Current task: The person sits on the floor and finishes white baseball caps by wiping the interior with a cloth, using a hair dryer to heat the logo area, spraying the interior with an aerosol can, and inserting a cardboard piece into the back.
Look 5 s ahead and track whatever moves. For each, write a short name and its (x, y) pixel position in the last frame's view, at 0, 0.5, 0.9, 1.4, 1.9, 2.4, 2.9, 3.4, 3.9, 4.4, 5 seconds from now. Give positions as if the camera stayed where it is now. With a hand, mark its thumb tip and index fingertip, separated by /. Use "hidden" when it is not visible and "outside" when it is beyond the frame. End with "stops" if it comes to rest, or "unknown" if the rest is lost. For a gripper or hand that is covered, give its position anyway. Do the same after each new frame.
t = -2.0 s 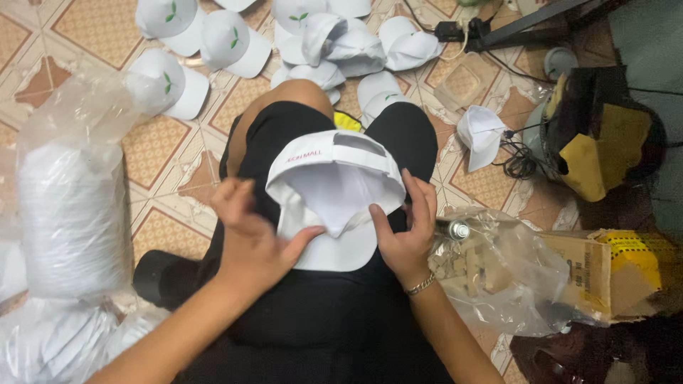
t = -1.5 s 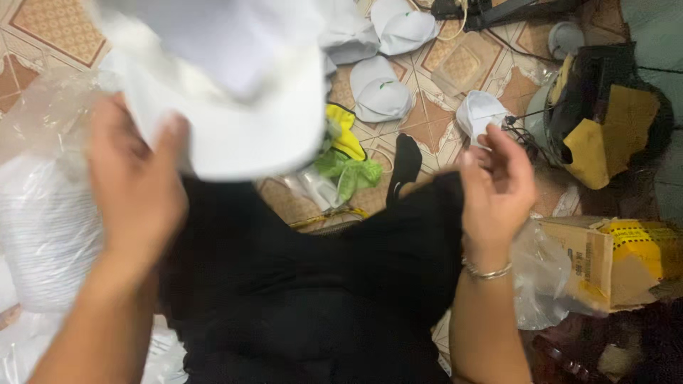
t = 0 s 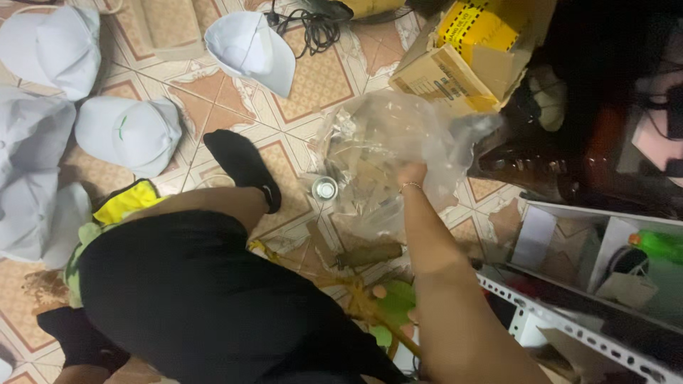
bunch of cardboard strips: hidden hidden hidden (396, 194) outside outside outside outside outside outside outside
left hand: (67, 223)/(57, 210) (79, 217)/(74, 206) outside outside outside outside outside outside outside outside outside
right hand: (393, 175)/(393, 183) (369, 168)/(373, 176) (381, 191)/(388, 198) (403, 159)/(409, 169) (183, 378)/(196, 329) outside outside/(125, 319) outside/(133, 383) outside outside outside

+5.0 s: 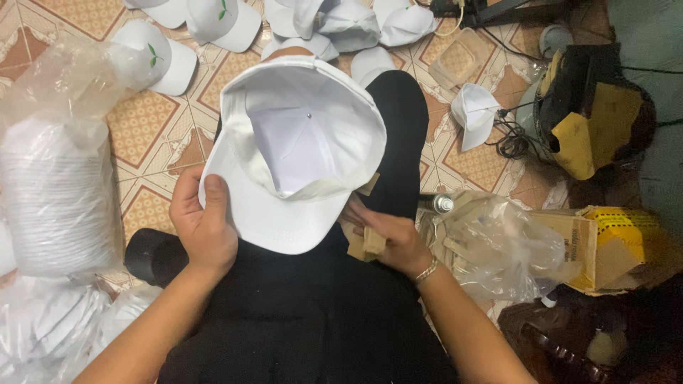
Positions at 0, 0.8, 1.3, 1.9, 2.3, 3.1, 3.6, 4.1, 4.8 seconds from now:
white baseball cap: (297, 153) (306, 161) (326, 185) (340, 179) (334, 191) (320, 184) (312, 183) (323, 161) (327, 178)
bunch of cardboard strips: (360, 237) (359, 258) stops
cardboard insert strip: (374, 241) (372, 242) (332, 191) (319, 195) (310, 208) (298, 201) (287, 198) (321, 182) (323, 192)
left hand: (214, 177)/(225, 174) (218, 180)/(233, 179) (242, 199)/(255, 190) (259, 210)/(253, 209) (280, 218)/(243, 179) (280, 199)/(255, 202) (259, 186)/(244, 208) (271, 189)/(274, 184) (278, 179)/(261, 128)
right hand: (354, 234)/(353, 199) (378, 248)/(371, 226) (355, 194)/(346, 173) (331, 194)/(326, 175) (312, 211)/(314, 199) (313, 203)/(309, 194) (317, 234)/(295, 211) (357, 188)/(359, 182) (369, 179)/(384, 151)

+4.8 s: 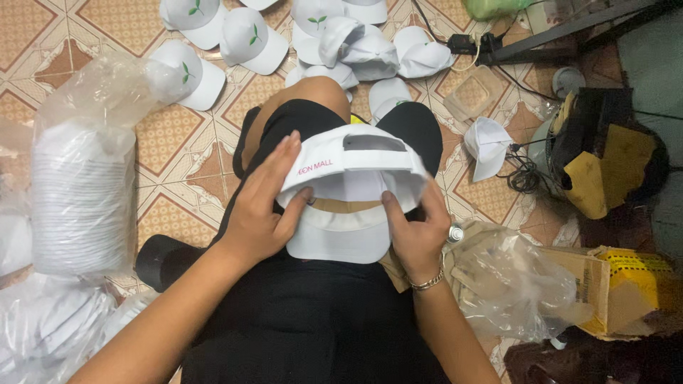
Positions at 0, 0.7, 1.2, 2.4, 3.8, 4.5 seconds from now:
white baseball cap: (350, 192) (349, 210) (345, 208) (349, 206) (310, 191) (304, 254)
left hand: (305, 190)/(295, 142) (300, 247)/(319, 193) (369, 229)/(376, 185) (313, 167)/(306, 140) (360, 273)/(330, 183) (226, 251)/(278, 197)
right hand: (388, 196)/(405, 170) (406, 235)/(389, 211) (381, 204)/(425, 171) (380, 213)/(412, 184) (356, 260)/(374, 202) (399, 215)/(367, 202)

